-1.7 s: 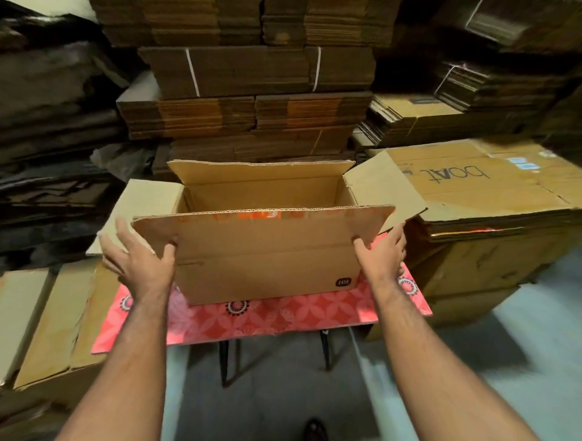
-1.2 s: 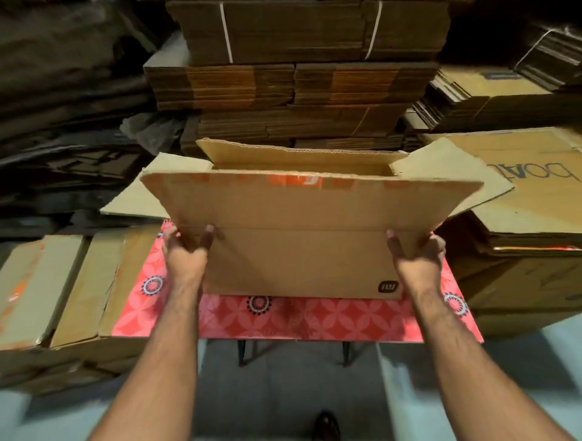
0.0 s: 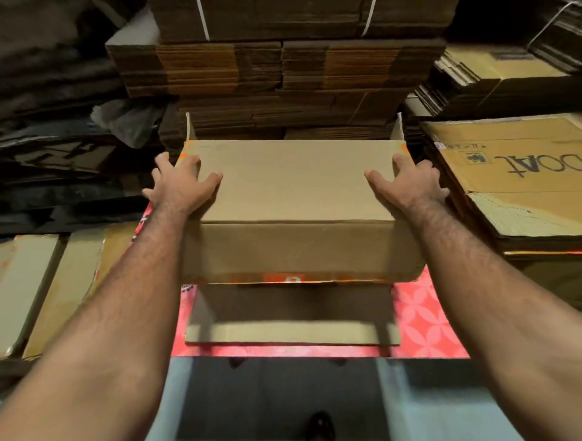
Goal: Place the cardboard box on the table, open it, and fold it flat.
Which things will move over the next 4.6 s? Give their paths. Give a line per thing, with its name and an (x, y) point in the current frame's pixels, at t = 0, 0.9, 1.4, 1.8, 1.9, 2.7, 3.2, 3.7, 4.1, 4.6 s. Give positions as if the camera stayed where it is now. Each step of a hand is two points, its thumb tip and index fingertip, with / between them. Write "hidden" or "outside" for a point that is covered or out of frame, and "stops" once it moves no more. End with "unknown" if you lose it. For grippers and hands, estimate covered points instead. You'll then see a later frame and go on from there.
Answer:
Mi cardboard box with orange tape: (296, 223) (293, 236) (293, 234) (296, 229) (295, 228) (298, 233) (316, 229) (322, 226) (222, 230) (209, 246)
left hand: (219, 174)/(194, 160) (239, 306)/(250, 223) (230, 179)/(218, 137) (261, 212)/(250, 178) (259, 214)/(249, 177) (257, 220)/(248, 175) (233, 235)/(197, 183) (156, 259)/(149, 259) (80, 264)/(79, 262) (88, 301)/(91, 301)
right hand: (370, 171)/(398, 161) (332, 311)/(332, 232) (346, 155)/(364, 107) (327, 197)/(341, 162) (342, 219)/(355, 169) (345, 208)/(359, 168) (302, 182)/(313, 146) (286, 166)/(312, 120) (184, 189)/(209, 151) (180, 242)/(180, 226)

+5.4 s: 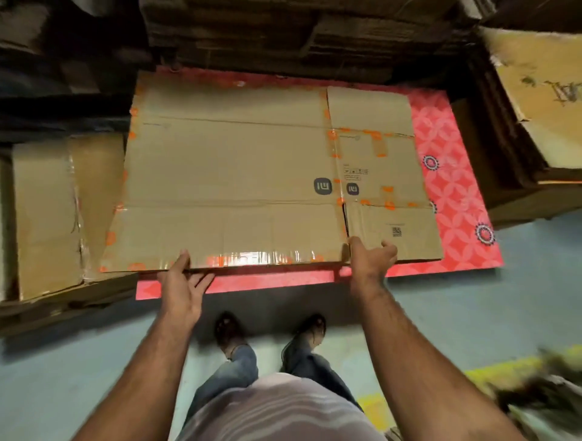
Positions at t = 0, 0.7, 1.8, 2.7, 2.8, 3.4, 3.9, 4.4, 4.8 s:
Mi cardboard box with orange tape: (273, 177) (264, 151) outside (530, 103) (526, 115) (509, 118) (527, 92) stops
left hand: (190, 257)/(189, 256) (246, 220)/(227, 216) outside/(553, 29) outside outside outside outside/(579, 151) (402, 320)/(361, 304) (182, 426)/(150, 427)
right hand: (350, 239)/(381, 243) (382, 214)/(376, 216) outside outside outside outside outside (417, 265)/(400, 229) (227, 362)/(198, 315)

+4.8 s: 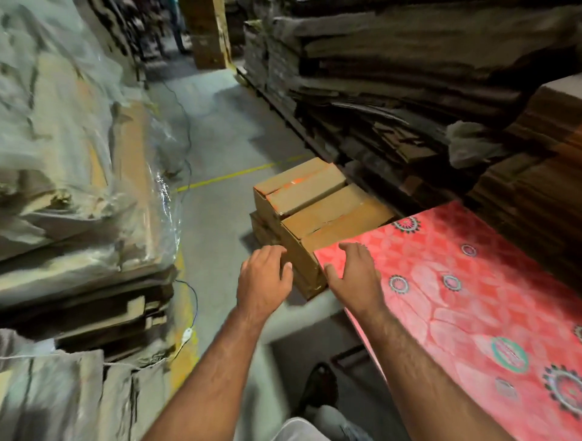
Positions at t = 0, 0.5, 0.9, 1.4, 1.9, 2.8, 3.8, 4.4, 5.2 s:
brown boAt cardboard box: (332, 223) (332, 223) (332, 223) (337, 214) (346, 166) (489, 204) outside outside outside
left hand: (288, 263)/(283, 251) (304, 182)/(303, 177) (299, 190)/(299, 187) (295, 220)/(290, 219) (307, 160)/(299, 157) (384, 179)/(371, 172) (488, 340)/(453, 305) (435, 362)/(449, 345) (448, 381)/(477, 350)
right hand: (329, 263)/(339, 250) (330, 188)/(342, 182) (323, 200)/(337, 209) (317, 244)/(326, 256) (341, 179)/(354, 195) (473, 250)/(516, 279) outside (550, 371)/outside outside

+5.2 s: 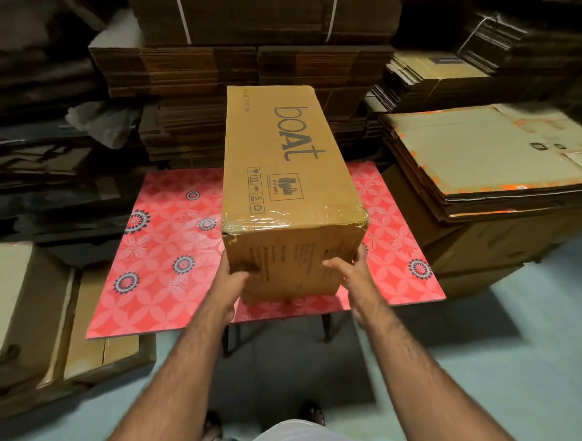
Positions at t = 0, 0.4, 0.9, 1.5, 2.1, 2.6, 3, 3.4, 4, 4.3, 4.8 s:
brown boAt cardboard box: (289, 186) (298, 184) (286, 193) (286, 193) (257, 169) (281, 186) (282, 188) (292, 196) (305, 195) (309, 191) (315, 188)
left hand: (256, 279)/(247, 247) (274, 278)/(276, 263) (283, 300)/(279, 292) (234, 159)/(212, 162) (248, 114)/(221, 111) (284, 164)/(274, 145) (238, 180)/(190, 163) (244, 199)/(181, 184) (252, 190)/(193, 170) (242, 182)/(227, 157) (196, 154)/(206, 143)
right hand: (319, 267)/(339, 237) (297, 210)/(312, 163) (281, 252)/(268, 222) (311, 167)/(337, 162) (293, 183)/(322, 203) (265, 210)/(282, 225) (263, 180)/(289, 156) (269, 194)/(290, 171) (253, 178)/(265, 165) (257, 156)/(267, 157) (262, 137)/(269, 149)

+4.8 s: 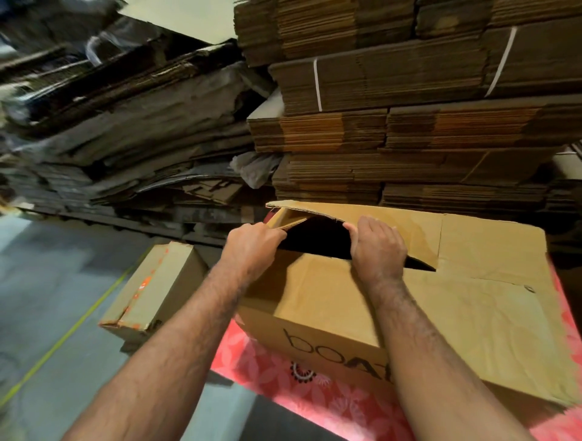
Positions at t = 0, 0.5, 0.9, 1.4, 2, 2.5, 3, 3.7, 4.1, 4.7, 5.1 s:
brown boAt cardboard box: (405, 300) (382, 291) (381, 286) (334, 290) (285, 324) (295, 296) (304, 299) (334, 302) (347, 300) (357, 297) (353, 283)
left hand: (273, 235)/(289, 223) (200, 214)/(216, 194) (254, 253)/(256, 246) (238, 232)/(246, 245) (229, 322)/(244, 300) (240, 316)/(227, 303) (318, 292)/(321, 263) (346, 286)/(339, 261) (343, 279)/(333, 250) (341, 268)/(330, 237) (341, 265)/(332, 246)
right hand: (350, 223)/(361, 232) (344, 239)/(355, 230) (341, 252)/(348, 242) (328, 224)/(344, 231) (304, 342)/(320, 304) (319, 340)/(328, 332) (335, 304)/(377, 289) (471, 323)/(520, 295) (377, 301)/(395, 263) (386, 228)/(406, 194) (379, 245)/(401, 202)

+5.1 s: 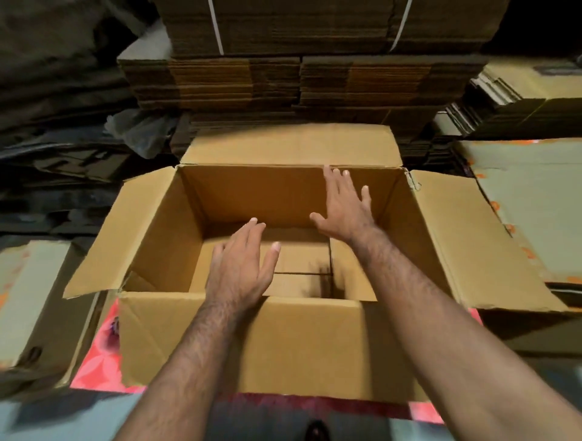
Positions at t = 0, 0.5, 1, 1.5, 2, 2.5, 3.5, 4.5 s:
brown boAt cardboard box: (291, 259) (277, 289) (249, 329) (271, 294) (288, 262) (282, 249) (304, 284) (300, 273)
left hand: (277, 242)/(262, 221) outside/(238, 329) (93, 406)/(91, 385) (103, 301)/(87, 285) (137, 284)/(124, 273) (95, 191)/(79, 192) (187, 177)/(164, 171) (256, 322)/(227, 236)
right hand: (311, 212)/(329, 164) outside/(291, 343) (388, 429)/(410, 400) (440, 324)/(502, 301) (418, 304)/(446, 289) (435, 198)/(499, 183) (408, 179)/(444, 170) (316, 276)/(349, 217)

